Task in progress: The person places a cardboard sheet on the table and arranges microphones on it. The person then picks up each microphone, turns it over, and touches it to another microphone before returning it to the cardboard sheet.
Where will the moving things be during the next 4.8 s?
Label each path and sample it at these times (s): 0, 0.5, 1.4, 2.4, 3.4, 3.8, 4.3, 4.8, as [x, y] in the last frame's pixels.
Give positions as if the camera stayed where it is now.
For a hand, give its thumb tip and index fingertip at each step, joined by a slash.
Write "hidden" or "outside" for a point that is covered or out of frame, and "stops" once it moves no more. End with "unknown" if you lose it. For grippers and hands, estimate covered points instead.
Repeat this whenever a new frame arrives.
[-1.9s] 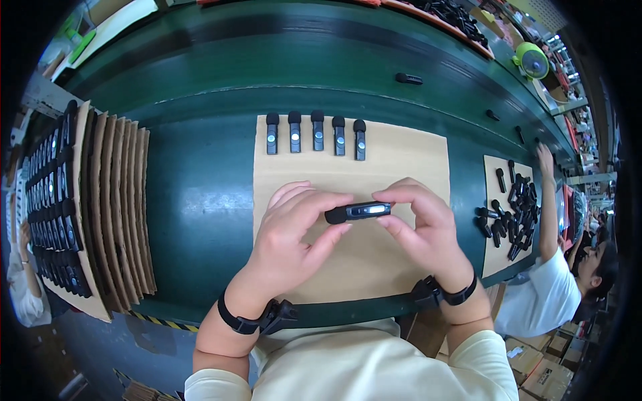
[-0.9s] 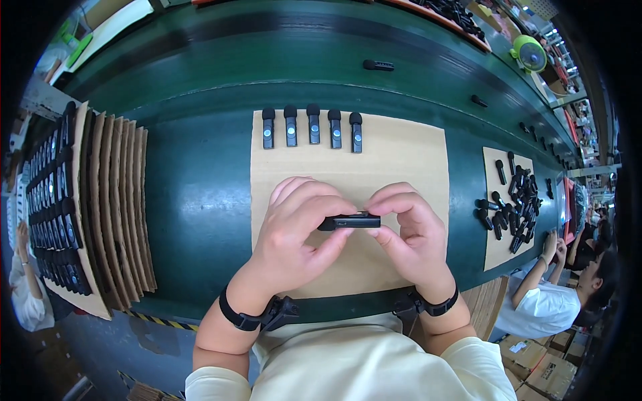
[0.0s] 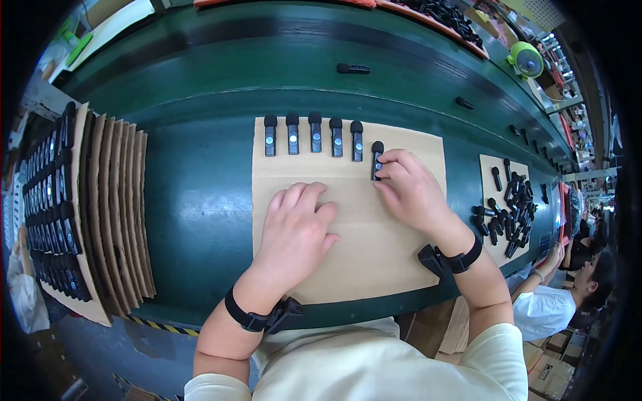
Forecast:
black clip-on microphone: [377, 161] [376, 142] stops
black clip-on microphone: [464, 103] [464, 103] [442, 92] [472, 184] [464, 212] [441, 222] [426, 227] [419, 227]
black clip-on microphone: [353, 69] [353, 69] [353, 69] [353, 69] [394, 212] [389, 226] [378, 230] [374, 229]
left hand: [331, 239]/[334, 210] [332, 238]/[334, 210] [329, 239]/[331, 211] [255, 84]/[253, 65] [320, 224]/[307, 199] [332, 243]/[328, 225] [332, 249]/[331, 231] [335, 247]/[337, 227]
right hand: [387, 180]/[386, 173] [383, 165]/[383, 156] [439, 100]/[445, 94] [401, 200]/[403, 178] [390, 231]/[399, 208] [385, 244]/[393, 221] [385, 245]/[393, 224] [387, 246]/[395, 228]

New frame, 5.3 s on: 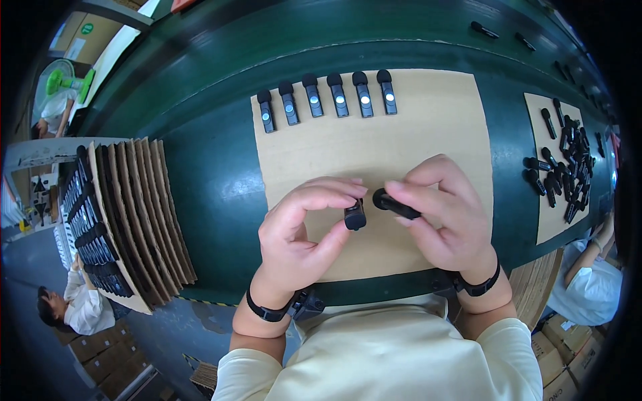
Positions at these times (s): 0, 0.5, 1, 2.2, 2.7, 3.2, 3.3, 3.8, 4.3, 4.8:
black clip-on microphone: [396, 205] [387, 211] [403, 157] [408, 91] stops
black clip-on microphone: [354, 215] [367, 214] [357, 185] [369, 190] [431, 119] [435, 108] [433, 101] [431, 89] stops
black clip-on microphone: [485, 30] [485, 30] [485, 30] [485, 30] [485, 30] [485, 30] [485, 30] [485, 30] [356, 12] [355, 183]
left hand: [349, 223]/[350, 202] [358, 220]/[362, 199] [359, 196]/[359, 177] [363, 198]/[365, 180] [368, 215]/[367, 176] unknown
right hand: [401, 215]/[395, 188] [386, 217]/[384, 200] [417, 165]/[409, 142] [395, 183]/[382, 158] [441, 130]/[432, 109] [447, 133]/[441, 119] [444, 127]/[440, 112] [434, 81]/[426, 61] [386, 26]/[382, 21] [398, 188]/[389, 167]

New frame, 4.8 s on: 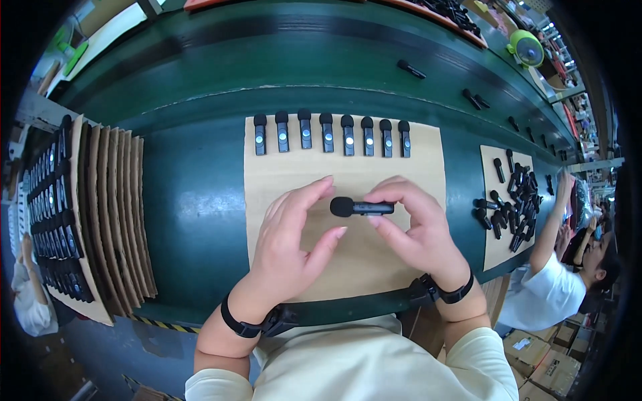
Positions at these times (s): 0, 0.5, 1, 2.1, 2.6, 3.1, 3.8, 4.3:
black clip-on microphone: [362, 208] [365, 232] [368, 234] [429, 159] [421, 154] [419, 139] stops
pair of black microphones: [475, 99] [475, 99] [475, 99] [475, 99] [475, 99] [475, 99] [401, 71] [475, 151]
left hand: [343, 234]/[333, 196] [342, 241]/[344, 219] [347, 244]/[351, 224] [337, 246]/[341, 213] [336, 247]/[341, 214] [335, 247]/[341, 214] [338, 249]/[343, 216] [338, 243]/[342, 214]
right hand: [373, 219]/[369, 201] [359, 239]/[362, 216] [360, 240]/[365, 223] [424, 168]/[426, 150] [424, 175]/[424, 167] [431, 142]/[432, 128] [404, 83]/[408, 77] [472, 162]/[477, 154]

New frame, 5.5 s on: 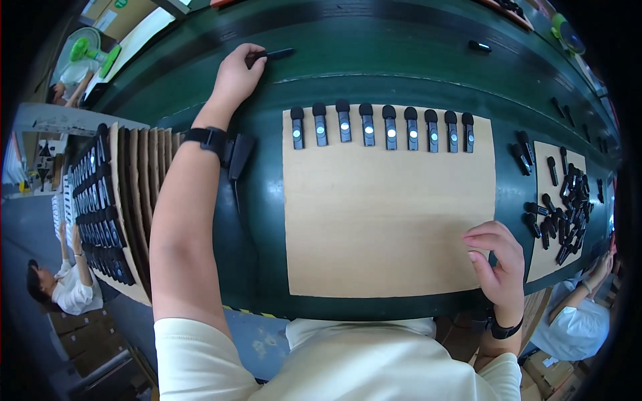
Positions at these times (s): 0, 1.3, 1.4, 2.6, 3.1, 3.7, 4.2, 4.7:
black clip-on microphone: [273, 55] outside outside [451, 319] [500, 151] [482, 136] stops
black clip-on microphone: hidden hidden hidden [561, 118] [561, 118] [561, 118] [561, 118] [500, 75]
left hand: [261, 60]/[259, 49] [379, 355]/[386, 361] [380, 355]/[388, 361] [404, 286]/[425, 287] [464, 141]/[473, 117] [456, 147]/[467, 107] [456, 151]/[466, 106] [434, 120]/[434, 76]
right hand: [469, 254]/[472, 244] [401, 356]/[410, 353] [401, 354]/[411, 351] [433, 274]/[423, 259] [487, 130]/[483, 120] [469, 116]/[466, 115] [467, 115]/[464, 113] [480, 82]/[479, 73]

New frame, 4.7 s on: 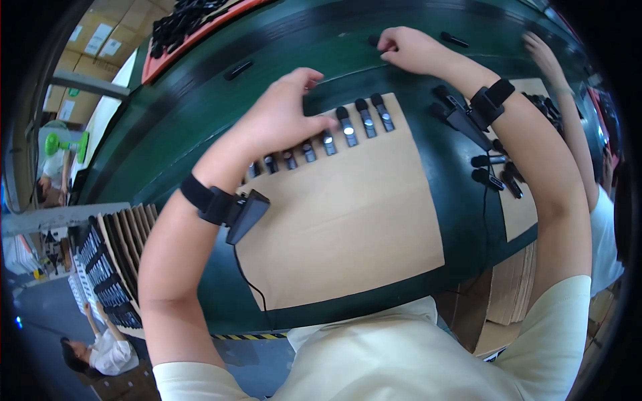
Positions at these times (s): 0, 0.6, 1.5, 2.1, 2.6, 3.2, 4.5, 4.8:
black clip-on microphone: [239, 70] [239, 70] [252, 236] [281, 252] [282, 253] [287, 250] [242, 216] [246, 217]
black clip-on microphone: [381, 42] [351, 63] [289, 225] [296, 234] [298, 235] [298, 233] [243, 227] [249, 214]
left hand: [329, 122]/[318, 80] [210, 89]/[205, 79] [249, 244]/[231, 225] [278, 259]/[265, 242] [281, 259]/[266, 246] [285, 255]/[279, 238] [241, 240]/[233, 235] [246, 243]/[242, 237]
right hand: [384, 56]/[381, 47] [381, 76]/[371, 61] [325, 240]/[313, 217] [324, 247]/[313, 227] [326, 248]/[312, 228] [326, 246]/[315, 233] [277, 232]/[261, 226] [277, 227]/[262, 223]

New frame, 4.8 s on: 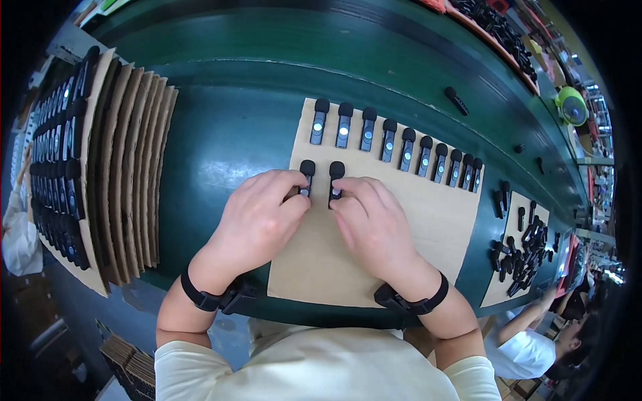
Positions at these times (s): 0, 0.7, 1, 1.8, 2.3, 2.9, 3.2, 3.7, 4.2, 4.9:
black clip-on microphone: [306, 178] [311, 169] [310, 169] [307, 169] [317, 164] stops
black clip-on microphone: [336, 184] [337, 172] stops
black clip-on microphone: [456, 100] [456, 100] [456, 100] [398, 102] [390, 234] [376, 243] [374, 242] [379, 244] [367, 191] [359, 174]
left hand: [295, 209]/[302, 203] [302, 196]/[307, 185] [301, 200]/[305, 186] [299, 199]/[297, 181] [364, 241]/[377, 217] [355, 248]/[362, 230] [356, 247]/[362, 229] [361, 249]/[369, 230] [338, 247]/[340, 237] [336, 245]/[334, 237]
right hand: [342, 211]/[339, 201] [339, 204]/[335, 189] [355, 199]/[353, 174] [414, 120]/[412, 101] [392, 246]/[402, 220] [377, 253]/[388, 231] [377, 249]/[388, 230] [378, 249]/[386, 233] [371, 220]/[372, 206] [371, 197]/[374, 180]

